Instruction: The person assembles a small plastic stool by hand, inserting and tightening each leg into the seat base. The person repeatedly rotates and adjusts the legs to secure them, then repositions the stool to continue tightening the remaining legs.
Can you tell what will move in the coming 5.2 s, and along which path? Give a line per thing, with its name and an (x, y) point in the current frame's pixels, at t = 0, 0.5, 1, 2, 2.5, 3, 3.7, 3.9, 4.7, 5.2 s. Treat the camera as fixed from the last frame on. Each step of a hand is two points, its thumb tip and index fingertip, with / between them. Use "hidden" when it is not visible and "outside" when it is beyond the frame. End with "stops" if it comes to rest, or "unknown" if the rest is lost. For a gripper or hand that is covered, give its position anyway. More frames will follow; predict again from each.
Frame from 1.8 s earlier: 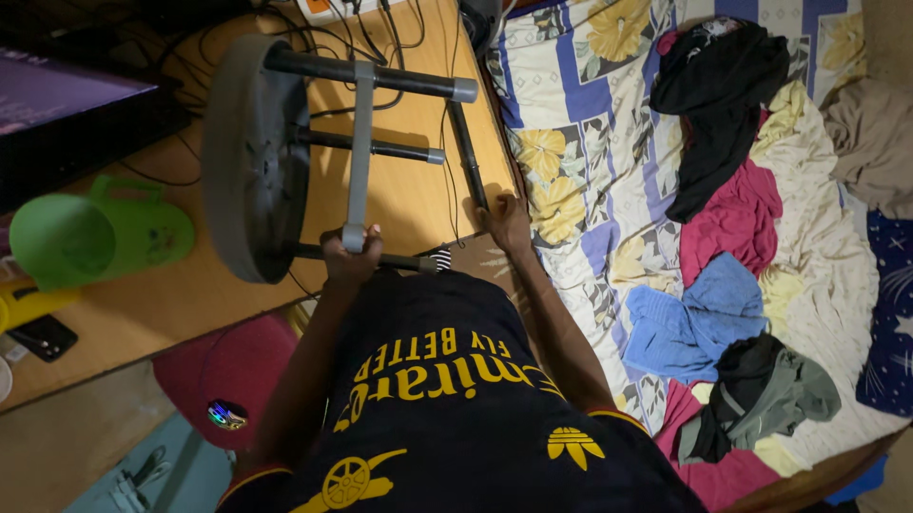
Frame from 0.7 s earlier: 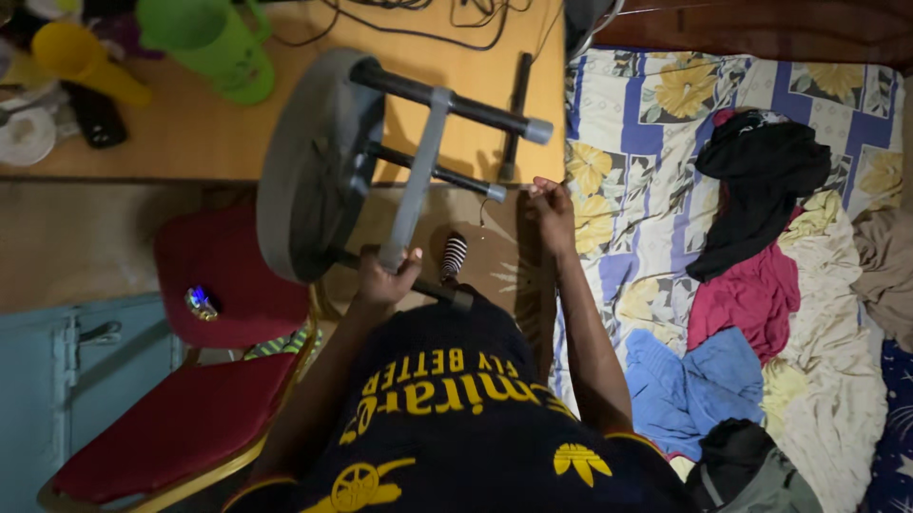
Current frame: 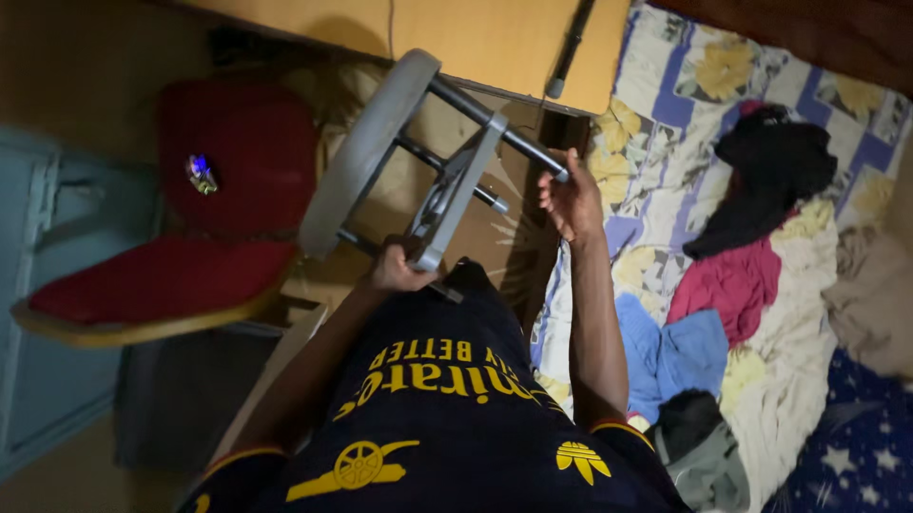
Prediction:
small grey plastic stool with black legs: (417, 174) (435, 176) (423, 168) (389, 223) (392, 220) (390, 208) (379, 201) (392, 200) (384, 197) (367, 190)
left hand: (435, 268)/(430, 261) (466, 242)/(443, 247) (400, 191)/(433, 187) (423, 246)/(409, 259) (419, 247)/(402, 270) (416, 239)/(392, 263) (408, 243)/(383, 263) (410, 254)/(398, 261) (421, 237)/(413, 244) (423, 217)/(406, 243)
right hand: (576, 153)/(550, 154) (583, 148)/(564, 148) (565, 129)/(547, 132) (484, 249)/(479, 248) (465, 264)/(468, 280) (470, 273)/(465, 265) (448, 281)/(452, 281) (433, 286)/(456, 299) (455, 256)/(470, 257) (469, 219)/(478, 208)

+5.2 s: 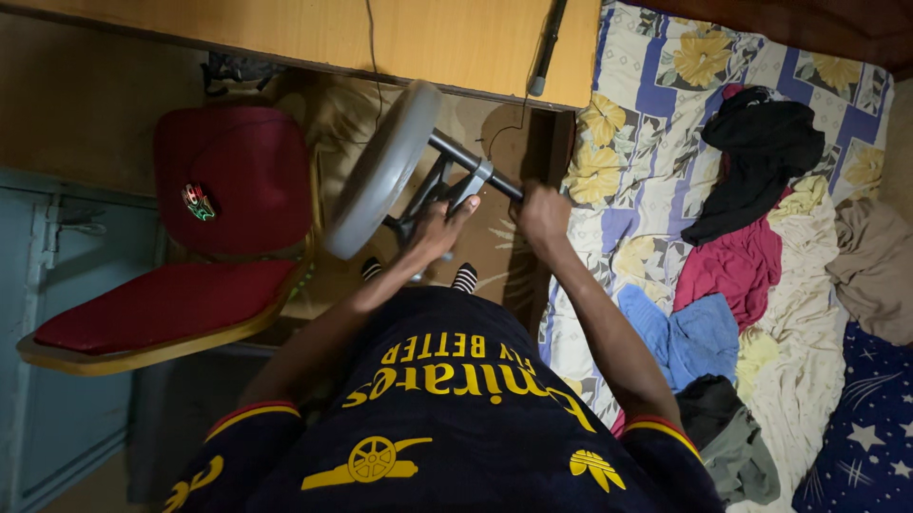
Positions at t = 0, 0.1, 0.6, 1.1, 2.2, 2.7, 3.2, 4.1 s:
small grey plastic stool with black legs: (414, 182) (416, 179) (434, 172) (424, 183) (429, 180) (419, 188) (416, 195) (433, 177)
left hand: (474, 203)/(456, 232) (473, 207)/(454, 233) (470, 219)/(456, 228) (472, 209)/(446, 236) (466, 216)/(433, 240) (470, 202)/(443, 231) (461, 206)/(438, 238) (455, 232)/(432, 250)
right hand: (515, 203)/(523, 191) (508, 213)/(522, 212) (508, 256)/(512, 260) (525, 228)/(535, 221) (507, 250)/(517, 253) (528, 221)/(533, 211) (510, 220)/(527, 217) (500, 256)/(521, 264)

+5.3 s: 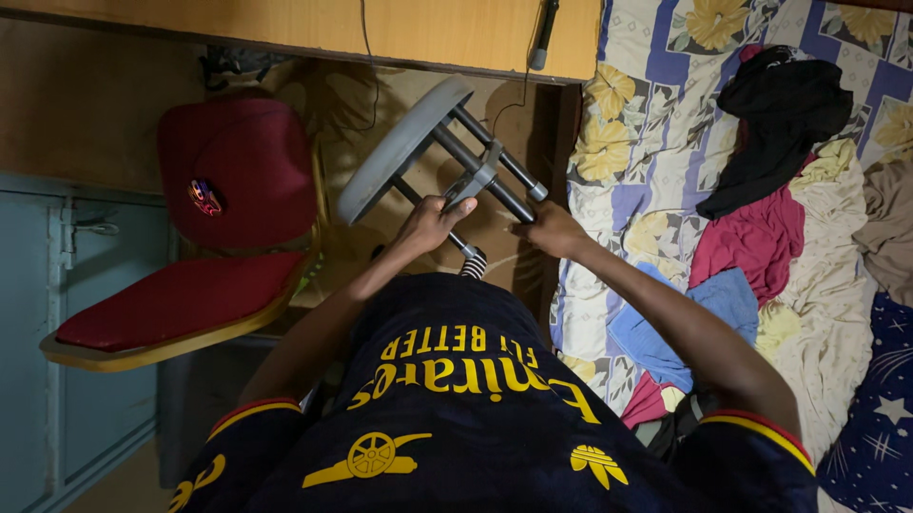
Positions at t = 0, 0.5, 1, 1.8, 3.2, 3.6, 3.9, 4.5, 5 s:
small grey plastic stool with black legs: (432, 164) (410, 176) (413, 176) (429, 160) (431, 158) (444, 156) stops
left hand: (472, 203)/(439, 226) (466, 184)/(443, 217) (459, 199)/(437, 226) (460, 205)/(435, 227) (457, 208)/(433, 227) (451, 210)/(428, 227) (454, 206)/(427, 221) (464, 202)/(433, 223) (461, 202)/(431, 221)
right hand: (512, 228)/(522, 220) (523, 191)/(531, 186) (495, 211)/(511, 217) (489, 232)/(490, 238) (515, 252)/(539, 258) (508, 268)/(533, 271) (510, 269)/(533, 266) (518, 258)/(515, 222) (516, 228)/(507, 246)

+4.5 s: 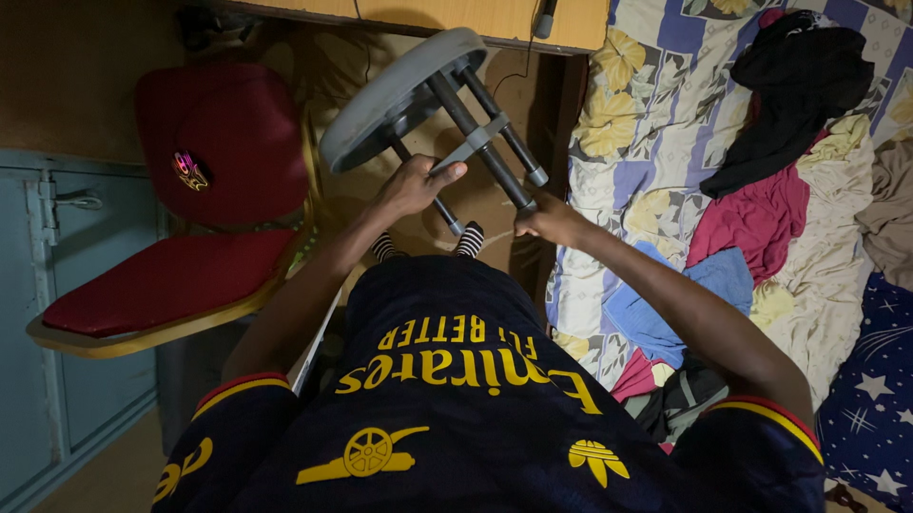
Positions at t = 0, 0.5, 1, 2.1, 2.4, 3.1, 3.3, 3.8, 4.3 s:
small grey plastic stool with black legs: (431, 121) (434, 116) (430, 123) (415, 133) (425, 131) (427, 137) (425, 131) (431, 135) (439, 133)
left hand: (461, 169)/(428, 192) (458, 169)/(426, 190) (459, 163)/(430, 191) (474, 155)/(435, 188) (468, 162)/(436, 191) (474, 155)/(442, 185) (474, 153)/(441, 181) (480, 176)/(458, 197) (481, 187)/(467, 192)
right hand: (517, 229)/(514, 192) (516, 196)/(507, 215) (506, 177)/(523, 203) (516, 175)/(539, 172) (528, 159)/(522, 199) (515, 177)/(540, 187) (518, 173)/(546, 175) (504, 181)/(509, 194) (490, 190)/(512, 192)

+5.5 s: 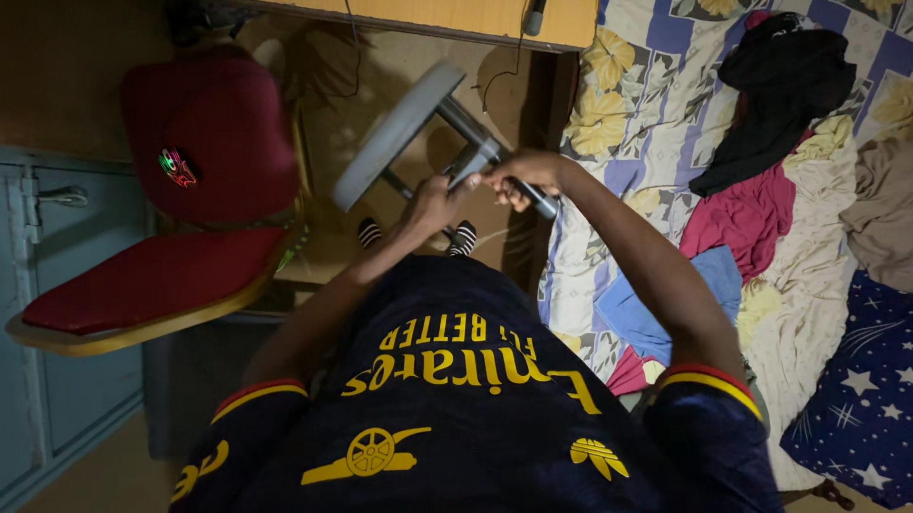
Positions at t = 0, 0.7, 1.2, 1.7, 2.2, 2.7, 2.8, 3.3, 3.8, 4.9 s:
left hand: (474, 180)/(461, 196) (480, 184)/(449, 208) (485, 178)/(465, 201) (468, 176)/(441, 205) (474, 177)/(444, 208) (477, 179)/(443, 205) (477, 181)/(443, 207) (478, 181)/(444, 205) (483, 172)/(451, 198) (485, 180)/(465, 192)
right hand: (481, 179)/(498, 190) (494, 160)/(512, 196) (489, 166)/(521, 166) (514, 165)/(521, 198) (506, 184)/(532, 202) (504, 167)/(513, 194) (515, 162)/(507, 194) (506, 159)/(509, 190) (502, 169)/(520, 179) (507, 183)/(517, 188)

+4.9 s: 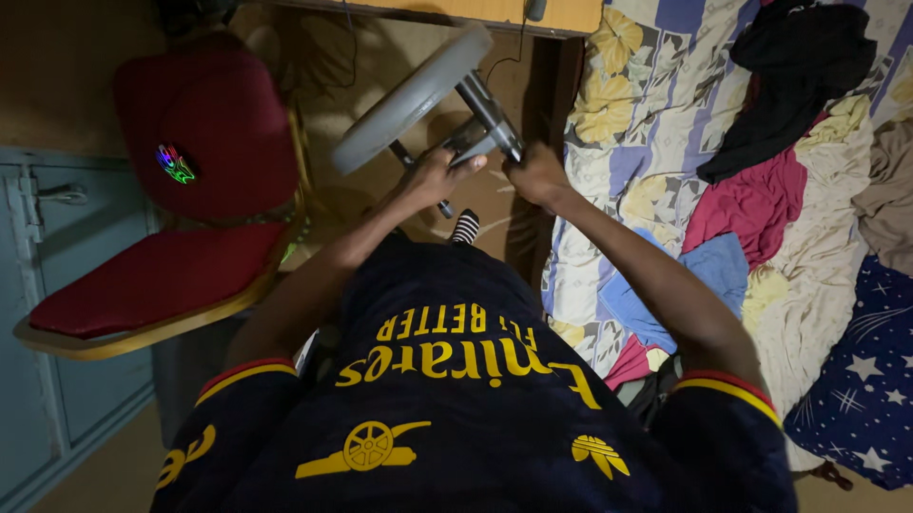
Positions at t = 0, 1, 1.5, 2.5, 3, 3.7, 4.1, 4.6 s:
small grey plastic stool with black legs: (435, 121) (434, 139) (438, 134) (425, 132) (417, 138) (411, 140) (409, 140) (401, 136)
left hand: (483, 159)/(462, 174) (484, 161)/(462, 184) (476, 170)/(452, 192) (467, 165)/(436, 189) (465, 166)/(438, 191) (464, 163)/(440, 192) (449, 152)/(428, 187) (440, 130)/(426, 170)
right hand: (506, 164)/(516, 169) (509, 156)/(524, 155) (491, 178)/(510, 183) (488, 170)/(499, 178) (483, 173)/(499, 179) (482, 155)/(500, 157) (519, 145)/(511, 182) (528, 119)/(525, 132)

